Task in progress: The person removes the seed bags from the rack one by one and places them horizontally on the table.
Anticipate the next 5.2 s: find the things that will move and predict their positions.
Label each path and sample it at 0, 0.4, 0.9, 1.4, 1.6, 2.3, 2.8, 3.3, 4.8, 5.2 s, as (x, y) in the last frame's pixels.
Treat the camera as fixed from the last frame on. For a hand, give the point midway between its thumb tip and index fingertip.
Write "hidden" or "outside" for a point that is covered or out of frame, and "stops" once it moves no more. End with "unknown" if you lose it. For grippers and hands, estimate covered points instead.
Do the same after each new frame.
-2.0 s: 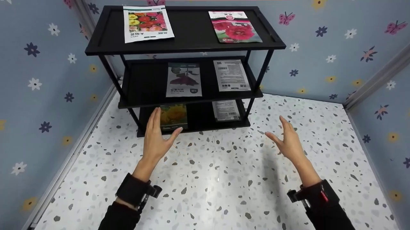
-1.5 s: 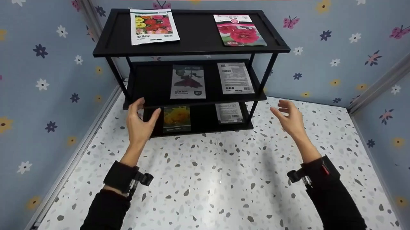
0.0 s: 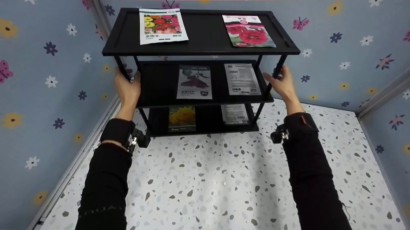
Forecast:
left hand: (128, 65) (124, 67) (124, 68) (124, 68) (125, 69) (123, 69) (122, 69) (124, 72) (162, 77) (150, 36)
right hand: (265, 67) (263, 71) (266, 73) (267, 74) (267, 74) (266, 74) (266, 74) (267, 75) (202, 75) (190, 30)

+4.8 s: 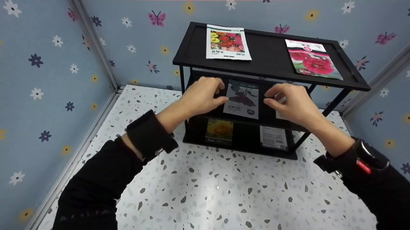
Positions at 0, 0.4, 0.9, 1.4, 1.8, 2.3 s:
left hand: (221, 92) (219, 53) (210, 35) (211, 31) (208, 33) (211, 41)
right hand: (260, 97) (259, 53) (251, 41) (248, 42) (249, 44) (250, 50)

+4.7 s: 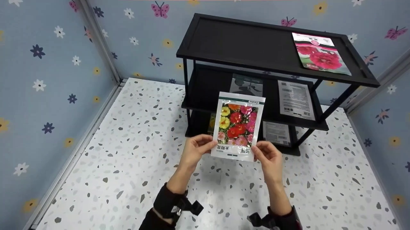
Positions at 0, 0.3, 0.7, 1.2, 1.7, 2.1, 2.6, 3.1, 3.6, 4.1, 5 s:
white seed bag with multicolored flowers: (238, 126) (234, 136) (233, 146) (232, 153) (234, 162) (235, 171) (238, 158) (236, 156) (232, 164) (234, 159) (230, 154)
left hand: (212, 138) (210, 147) (210, 155) (210, 161) (210, 164) (209, 167) (210, 155) (214, 159) (211, 161) (206, 154) (219, 162)
right hand: (249, 144) (245, 152) (244, 162) (242, 167) (246, 161) (249, 160) (254, 156) (251, 158) (250, 162) (250, 160) (243, 162)

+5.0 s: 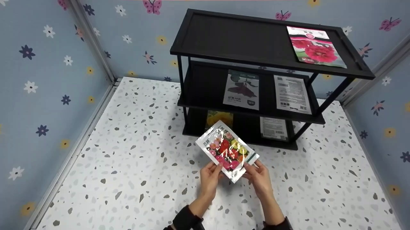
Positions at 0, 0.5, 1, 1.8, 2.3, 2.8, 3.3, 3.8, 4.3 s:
white seed bag with multicolored flowers: (227, 151) (233, 160) (231, 156) (214, 159) (185, 162) (167, 159) (162, 158) stops
left hand: (217, 159) (216, 162) (210, 157) (193, 163) (165, 166) (145, 162) (139, 164) (145, 155) (178, 130)
right hand: (241, 158) (244, 160) (243, 160) (237, 166) (244, 170) (250, 170) (258, 167) (265, 159) (273, 142)

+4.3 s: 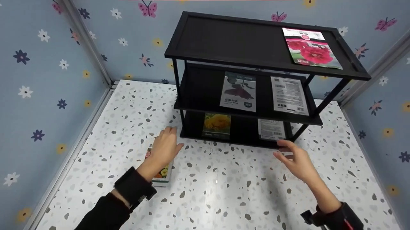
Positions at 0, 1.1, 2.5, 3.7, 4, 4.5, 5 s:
pink flower seed bag: (311, 48) (311, 48) (311, 49) (306, 49) (295, 56) (272, 84) (252, 119)
left hand: (175, 133) (283, 70) (293, 37) (280, 53) (267, 67) (241, 102) (225, 134)
right hand: (270, 144) (317, 61) unknown

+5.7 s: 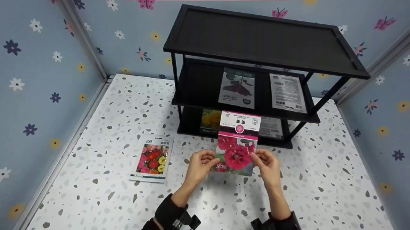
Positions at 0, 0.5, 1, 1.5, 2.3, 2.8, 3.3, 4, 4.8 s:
pink flower seed bag: (236, 143) (230, 153) (231, 149) (230, 150) (227, 165) (229, 151) (225, 149) (223, 158) (220, 149)
left hand: (213, 155) (208, 163) (213, 159) (216, 165) (206, 173) (209, 158) (210, 153) (205, 156) (216, 158)
right hand: (248, 150) (241, 158) (240, 156) (238, 157) (250, 156) (250, 153) (245, 154) (248, 152) (242, 155)

